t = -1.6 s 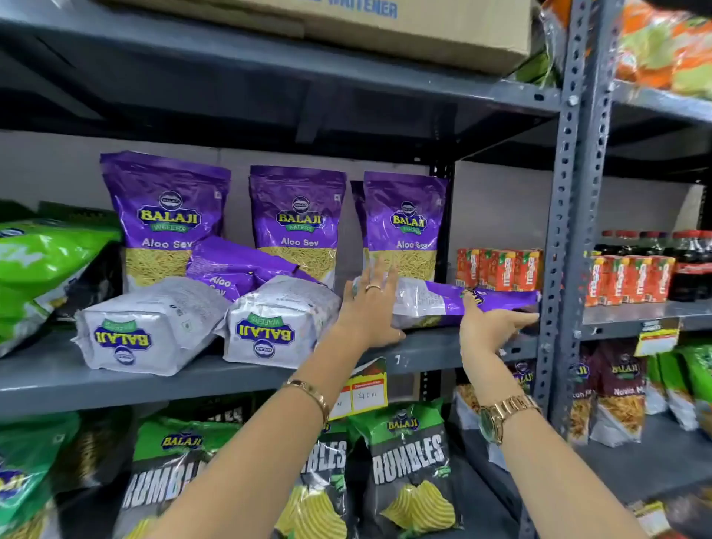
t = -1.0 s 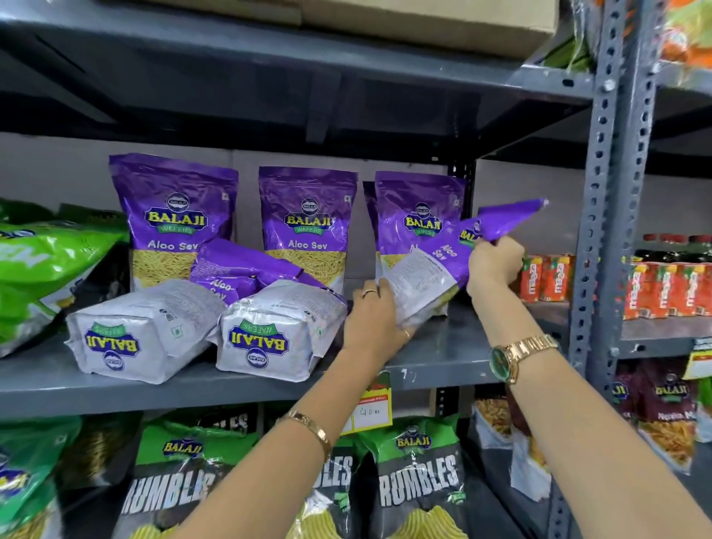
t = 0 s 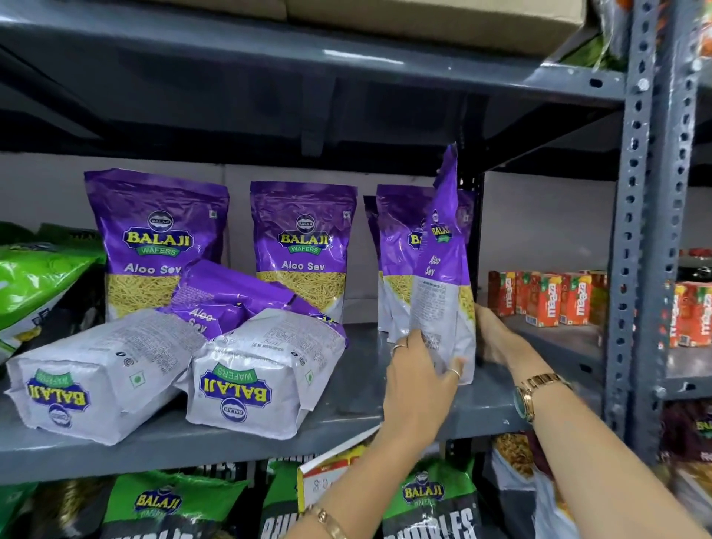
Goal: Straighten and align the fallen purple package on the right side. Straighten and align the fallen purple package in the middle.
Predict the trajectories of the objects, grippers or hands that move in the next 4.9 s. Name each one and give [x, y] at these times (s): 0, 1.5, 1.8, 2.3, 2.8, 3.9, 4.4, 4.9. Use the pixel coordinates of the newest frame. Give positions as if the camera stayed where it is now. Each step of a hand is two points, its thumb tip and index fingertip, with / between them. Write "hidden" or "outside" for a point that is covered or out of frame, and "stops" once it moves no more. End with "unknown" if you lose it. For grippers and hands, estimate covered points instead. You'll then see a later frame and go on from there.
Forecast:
purple Balaji Aloo Sev pouch: [442, 270] [471, 268] [477, 270] stops
purple Balaji Aloo Sev pouch: [267, 358] [267, 358] [267, 358] [267, 356] [288, 327] [310, 278] stops
left hand: [457, 353]/[426, 339] [418, 351]/[419, 355] [384, 302]/[373, 305] [244, 321]/[228, 334] [266, 310]/[251, 332] [267, 320]/[244, 310] [273, 317]/[284, 327] [256, 294]/[292, 319]
right hand: [457, 299]/[439, 316] [513, 302]/[502, 316] [492, 311]/[487, 320] [302, 327]/[306, 346] [310, 318]/[320, 315] [394, 283]/[374, 299] [347, 291]/[338, 307] [362, 292]/[356, 308]

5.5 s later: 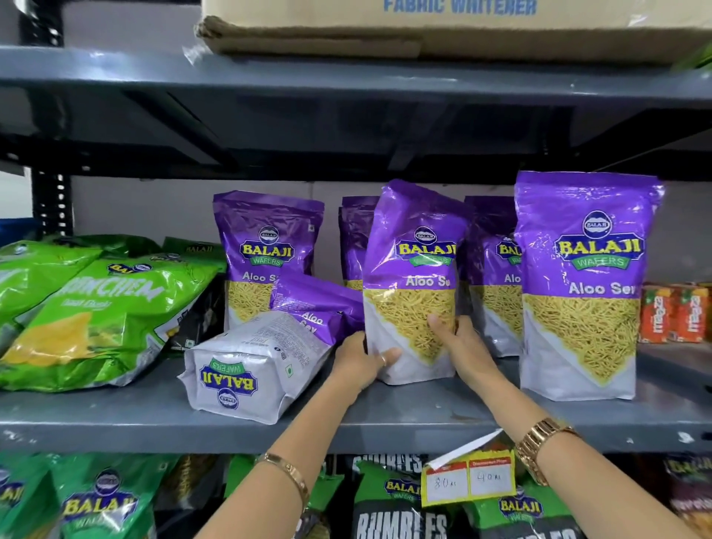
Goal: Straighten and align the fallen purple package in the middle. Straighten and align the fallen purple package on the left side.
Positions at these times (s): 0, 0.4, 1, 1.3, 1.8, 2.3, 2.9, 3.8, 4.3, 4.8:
purple Balaji Aloo Sev pouch: [412, 284] [415, 282] [423, 279] [426, 284] stops
purple Balaji Aloo Sev pouch: [270, 353] [270, 353] [270, 353] [270, 353] [270, 353] [261, 271] [250, 281] [232, 287] [230, 285] [248, 282]
left hand: [400, 350]/[381, 348] [387, 348]/[377, 357] [386, 354]/[359, 340] [316, 298]/[298, 268] [250, 329]/[231, 342] [229, 329]/[231, 312] [231, 343]/[208, 318] [196, 298]/[235, 318] [236, 344]/[221, 325] [229, 330]/[225, 330]
right hand: [428, 311]/[439, 315] [421, 330]/[451, 326] [444, 342]/[467, 337] [414, 343]/[409, 349] [294, 344]/[301, 357] [291, 331]/[291, 307] [297, 325]/[287, 304] [270, 300]/[275, 323] [263, 305]/[264, 304] [249, 331]/[279, 322]

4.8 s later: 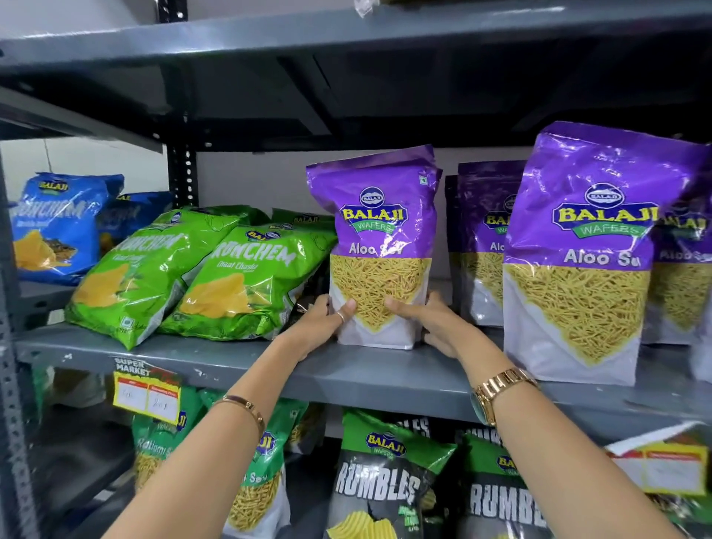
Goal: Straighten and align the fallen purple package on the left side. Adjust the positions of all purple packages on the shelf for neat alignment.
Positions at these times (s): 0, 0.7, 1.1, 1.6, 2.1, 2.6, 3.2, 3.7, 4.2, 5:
purple Balaji Aloo Sev pouch: [586, 256] [586, 256] [586, 256] [586, 256] [586, 256] [586, 256] [582, 260] [550, 258] [561, 256] [536, 255]
left hand: [361, 296]/[348, 297] [348, 310]/[333, 311] [322, 253]/[309, 253] [316, 181]/[315, 192] [345, 191]/[328, 204] [394, 260]/[335, 216] [526, 183]/[484, 172] [481, 156]/[479, 168] [528, 181]/[524, 178] [525, 304]/[517, 270]
right hand: [382, 299]/[401, 291] [374, 331]/[398, 307] [382, 314]/[409, 291] [378, 340]/[405, 300] [378, 343]/[406, 301] [451, 284]/[465, 276] [583, 291]/[621, 276] [560, 312]/[589, 286] [565, 313]/[591, 284] [541, 326]/[567, 294]

